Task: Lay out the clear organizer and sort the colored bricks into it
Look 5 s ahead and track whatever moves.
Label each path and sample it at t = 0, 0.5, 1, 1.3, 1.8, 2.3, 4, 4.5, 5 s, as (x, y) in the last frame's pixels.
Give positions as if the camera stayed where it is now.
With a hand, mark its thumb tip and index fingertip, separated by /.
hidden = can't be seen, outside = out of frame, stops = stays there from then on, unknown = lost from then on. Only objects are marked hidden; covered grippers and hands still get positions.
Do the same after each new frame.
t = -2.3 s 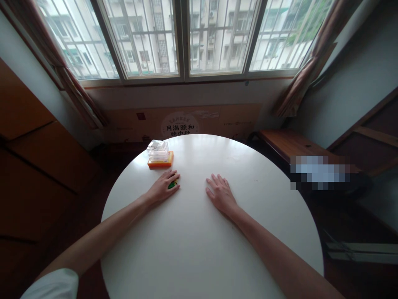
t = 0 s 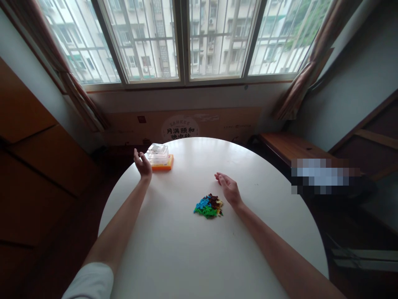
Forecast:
orange hinged box: (162, 165) (175, 165) (207, 168) (218, 170) (226, 169) (227, 170) (163, 169) stops
clear plastic box: (159, 160) (175, 160) (207, 164) (219, 165) (228, 164) (229, 164) (164, 165) (210, 168) (215, 168)
clear plastic box: (158, 157) (174, 156) (208, 160) (220, 162) (229, 161) (229, 160) (164, 160) (210, 164) (216, 164)
clear plastic box: (157, 153) (174, 152) (209, 156) (221, 158) (230, 157) (230, 156) (165, 156) (210, 159) (216, 159)
clear plastic box with label: (157, 149) (173, 148) (209, 151) (222, 153) (231, 152) (231, 151) (165, 150) (210, 154) (216, 154)
left hand: (142, 152)/(137, 149) (168, 155)/(171, 155) (195, 160)/(199, 160) (207, 164)/(210, 160) (217, 164)/(216, 158) (222, 156)/(217, 151) (153, 149)/(165, 151) (201, 151)/(209, 153) (196, 152)/(196, 149)
right hand: (220, 176)/(216, 173) (215, 176)/(213, 173) (217, 167)/(217, 162) (235, 164)/(231, 162) (244, 162)/(237, 163) (242, 155)/(235, 154) (167, 149)/(165, 148) unknown

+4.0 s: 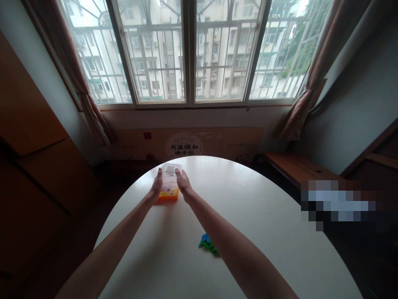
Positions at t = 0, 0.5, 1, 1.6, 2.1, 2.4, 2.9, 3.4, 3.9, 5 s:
orange hinged box: (167, 195) (167, 195) (167, 195) (167, 192) (180, 194) (180, 196) (179, 204) (184, 204) (185, 198) (174, 187)
clear plastic box: (169, 187) (217, 192) (222, 193) stops
clear plastic box: (169, 182) (217, 187) (223, 188) stops
clear plastic box: (169, 177) (217, 182) (223, 183) stops
clear plastic box with label: (170, 170) (217, 176) (223, 177) stops
left hand: (158, 169)/(170, 171) (206, 173)/(214, 174) (202, 174)/(201, 170) (166, 191)/(163, 184) (175, 205)/(176, 194) (176, 209)/(173, 192) (174, 217)/(175, 192) (174, 217)/(170, 186) (177, 213)/(179, 207) (165, 201)/(165, 201)

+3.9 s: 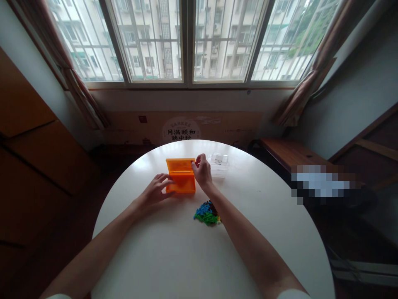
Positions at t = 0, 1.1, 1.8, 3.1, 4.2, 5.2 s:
orange hinged box: (181, 177) (170, 168) stops
clear plastic box: (218, 173) (217, 174) (196, 174) stops
clear plastic box: (218, 169) (217, 169) (197, 170) (215, 169) (213, 173) (213, 175)
clear plastic box: (219, 164) (218, 163) (197, 166) (215, 164) (214, 167) (218, 166)
clear plastic box with label: (219, 159) (218, 158) (197, 161) (216, 159) (213, 162) (217, 161)
left hand: (173, 191)/(175, 185) (162, 181)/(162, 181) (193, 175)/(189, 157) (189, 171)/(187, 165) (194, 180)/(193, 170) (192, 177)/(190, 169)
right hand: (193, 162)/(195, 161) (216, 165)/(220, 151) (199, 160)/(201, 156) (215, 168)/(217, 157) (214, 174)/(215, 158) (221, 170)/(220, 157)

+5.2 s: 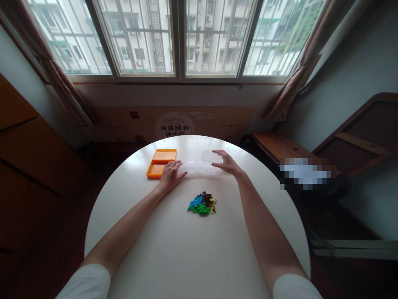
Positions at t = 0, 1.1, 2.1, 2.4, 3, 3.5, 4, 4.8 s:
clear plastic box: (210, 160) (222, 163) (222, 167) stops
clear plastic box with label: (210, 155) (222, 156) (233, 166) (234, 166) (236, 167) stops
left hand: (186, 172)/(183, 164) (199, 185)/(204, 171) (201, 180)/(203, 168) (201, 180)/(203, 168) (182, 174)/(183, 159) stops
right hand: (214, 164)/(212, 152) (223, 162)/(226, 151) (221, 171)/(220, 157) unknown

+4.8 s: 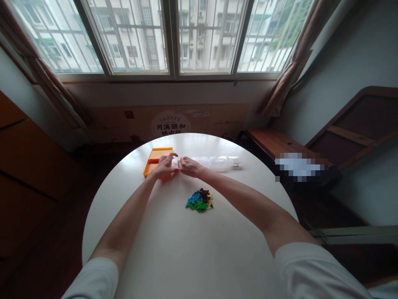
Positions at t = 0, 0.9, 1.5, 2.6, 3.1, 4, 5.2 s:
left hand: (178, 170)/(178, 158) (184, 166)/(181, 164) (188, 174)/(185, 176) (195, 170)/(192, 165) (195, 168)/(193, 156) (195, 169)/(197, 169) (201, 170)/(201, 166)
right hand: (182, 165)/(181, 165) (179, 156)/(177, 156) (179, 146)/(181, 146) (202, 169)/(197, 161) (203, 165)/(200, 165) (201, 145)/(202, 145) (222, 169)/(216, 160)

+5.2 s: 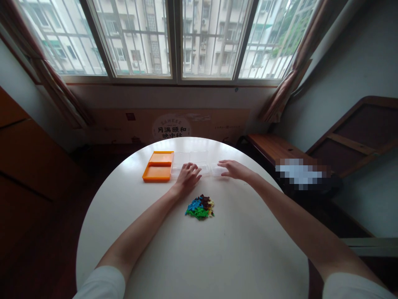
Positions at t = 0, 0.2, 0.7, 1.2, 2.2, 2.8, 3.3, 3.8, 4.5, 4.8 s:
clear plastic box: (218, 170) (219, 170) (220, 171) (222, 167) (220, 165) (219, 161) stops
left hand: (201, 176)/(201, 172) (213, 178)/(209, 173) (217, 177)/(213, 167) (215, 176)/(212, 171) (215, 174)/(215, 175) (220, 175)/(216, 173) (236, 180)/(236, 165) (238, 180)/(235, 160) (236, 177)/(235, 179) (238, 178)/(236, 175)
right hand: (222, 175)/(217, 166) (222, 175)/(217, 169) (221, 174)/(220, 172) (221, 162)/(220, 164) (227, 156)/(226, 156) (239, 173)/(234, 167) (242, 176)/(234, 173) (245, 171)/(236, 168) (235, 160)/(233, 160) (235, 160)/(234, 159)

